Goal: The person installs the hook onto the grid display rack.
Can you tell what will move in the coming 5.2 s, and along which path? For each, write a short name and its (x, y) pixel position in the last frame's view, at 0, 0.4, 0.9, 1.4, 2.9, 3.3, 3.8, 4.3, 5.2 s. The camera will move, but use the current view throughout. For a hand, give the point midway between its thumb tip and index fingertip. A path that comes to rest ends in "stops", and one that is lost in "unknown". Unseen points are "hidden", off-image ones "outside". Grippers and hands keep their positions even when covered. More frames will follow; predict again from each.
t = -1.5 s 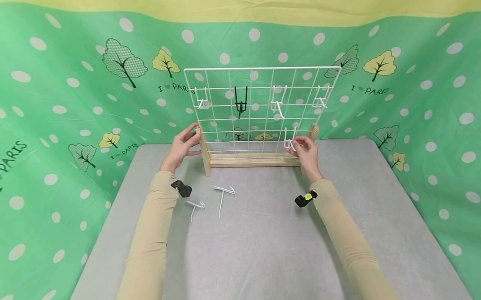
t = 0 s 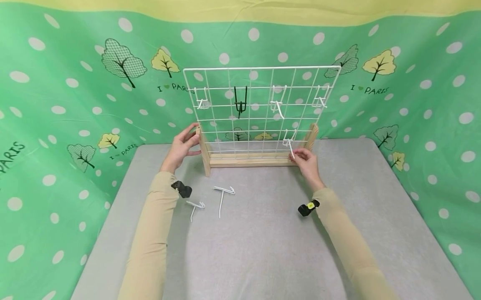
white wire hook: (223, 194) (223, 194) (223, 194) (223, 194) (223, 194) (223, 194) (223, 194) (223, 193) (232, 186)
right hand: (290, 154) (286, 160) (278, 168) (269, 175) (241, 193) (233, 198) (223, 200) (222, 199) (235, 191)

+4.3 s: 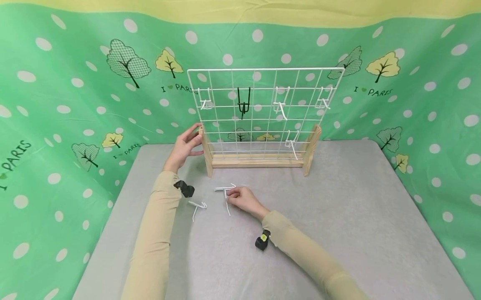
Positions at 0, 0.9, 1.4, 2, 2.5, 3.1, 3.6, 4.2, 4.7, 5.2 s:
white wire hook: (225, 193) (234, 186) (239, 182) (244, 178) (247, 172) (250, 167) (253, 162) (255, 154) (257, 148) (261, 141)
right hand: (224, 199) (237, 192) (241, 186) (247, 181) (251, 175) (255, 170) (257, 164) (260, 157) (262, 151) (266, 144)

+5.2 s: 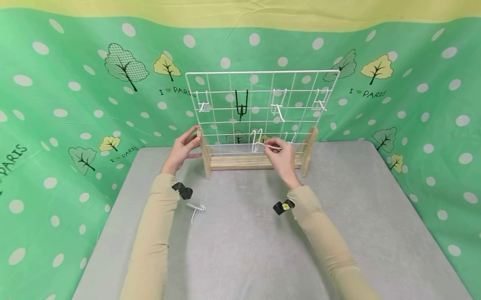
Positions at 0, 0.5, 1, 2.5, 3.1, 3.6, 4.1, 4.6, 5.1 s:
left hand: (195, 131) (194, 130) (195, 130) (194, 131) (195, 131) (194, 131) (192, 134) (191, 155) (189, 169)
right hand: (264, 145) (263, 141) (262, 142) (255, 150) (253, 153) (254, 156) (256, 161) (261, 166) (275, 169)

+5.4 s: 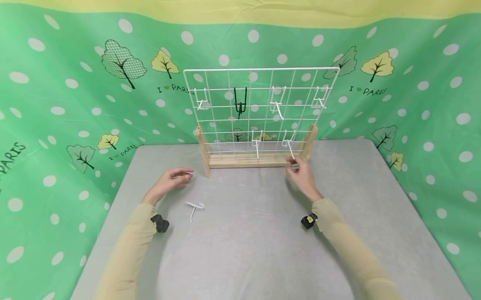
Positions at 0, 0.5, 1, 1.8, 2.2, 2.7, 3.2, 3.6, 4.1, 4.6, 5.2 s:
short white wire hook: (195, 208) (195, 208) (195, 208) (195, 208) (195, 208) (198, 200) (199, 196) (201, 192) (204, 184) (208, 175) (209, 168)
left hand: (187, 175) (185, 184) (185, 189) (188, 207) (190, 207) (191, 202) (192, 199) (194, 195) (198, 188) (202, 178) (201, 169)
right hand: (286, 164) (308, 150) (317, 129) (313, 126) stops

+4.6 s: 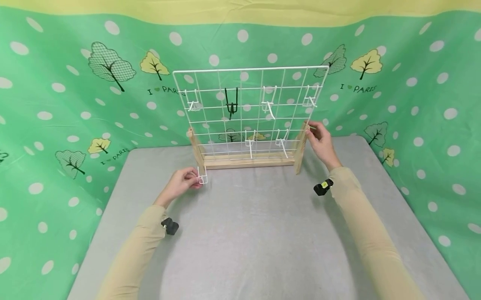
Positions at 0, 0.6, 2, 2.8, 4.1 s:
short white wire hook: (202, 177) (202, 169) (204, 155) (211, 145) (219, 143)
left hand: (195, 180) (195, 171) (197, 159) (203, 146) (213, 142)

